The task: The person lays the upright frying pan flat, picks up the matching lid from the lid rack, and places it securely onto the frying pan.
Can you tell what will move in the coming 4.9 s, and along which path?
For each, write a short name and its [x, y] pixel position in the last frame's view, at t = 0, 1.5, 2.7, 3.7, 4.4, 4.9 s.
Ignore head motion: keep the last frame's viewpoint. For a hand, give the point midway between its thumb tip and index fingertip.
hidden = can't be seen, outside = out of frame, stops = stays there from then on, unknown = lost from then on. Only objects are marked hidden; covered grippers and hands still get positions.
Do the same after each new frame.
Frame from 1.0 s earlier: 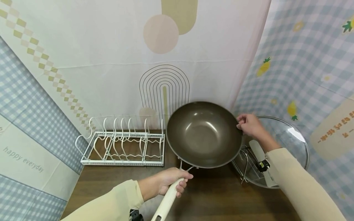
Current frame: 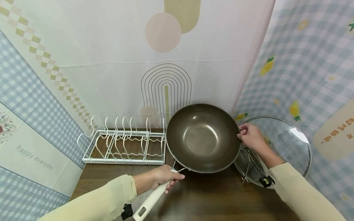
dark frying pan with cream handle: [204, 138] [200, 147] [199, 153] [198, 158] [197, 160] [198, 161]
left hand: [181, 179] [174, 180] [166, 177] [164, 175] stops
right hand: [239, 132] [235, 146] [232, 158] [230, 164] [229, 168] [230, 170]

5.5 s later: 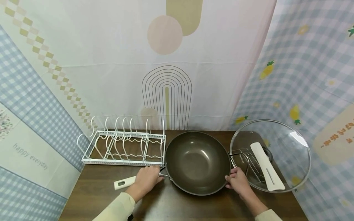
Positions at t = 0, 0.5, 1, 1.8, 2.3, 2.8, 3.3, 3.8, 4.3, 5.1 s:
left hand: [161, 175] [161, 175] [162, 176] [167, 168] [173, 166] [182, 162] [191, 161] [201, 160] [211, 158] [227, 161]
right hand: [229, 174] [229, 175] [229, 174] [231, 171] [234, 169] [240, 167] [247, 164] [256, 162] [263, 159] [270, 159]

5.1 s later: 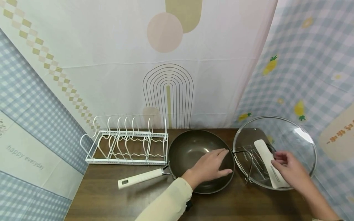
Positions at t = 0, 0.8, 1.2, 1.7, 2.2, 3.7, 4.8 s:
left hand: [231, 159] [245, 161] [251, 159] [255, 156] [257, 160] [256, 166] unknown
right hand: [274, 156] [275, 159] [276, 160] [275, 160] [273, 160] [262, 167] [262, 167]

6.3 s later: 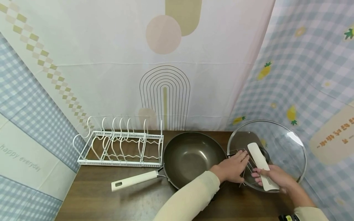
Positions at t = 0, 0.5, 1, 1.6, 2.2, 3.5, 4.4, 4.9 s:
glass lid with cream handle: [267, 156] [266, 156] [266, 156] [267, 156] [270, 153] [275, 149] [280, 144] [286, 139]
right hand: [254, 171] [254, 169] [254, 169] [255, 170] [258, 168] [264, 164] [268, 160] [272, 156]

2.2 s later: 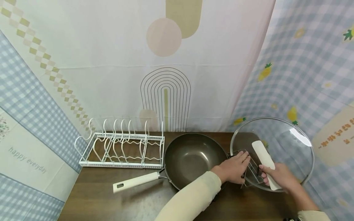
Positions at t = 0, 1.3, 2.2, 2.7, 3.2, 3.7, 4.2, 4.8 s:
glass lid with cream handle: [272, 154] [278, 150] [283, 145] [289, 140] [290, 136] [287, 134] [277, 136] [267, 139]
right hand: [260, 169] [267, 165] [271, 161] [275, 157] [276, 154] [273, 153] [267, 155] [260, 157]

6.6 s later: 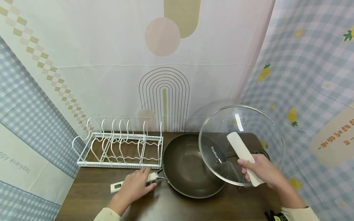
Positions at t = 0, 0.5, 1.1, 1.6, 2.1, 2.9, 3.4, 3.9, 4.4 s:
glass lid with cream handle: [242, 145] [237, 147] [229, 149] [222, 152] [217, 154] [210, 158] [207, 160] [203, 161] [200, 162]
right hand: [240, 163] [236, 164] [229, 167] [223, 168] [218, 169] [213, 170] [211, 170] [208, 169] [205, 170]

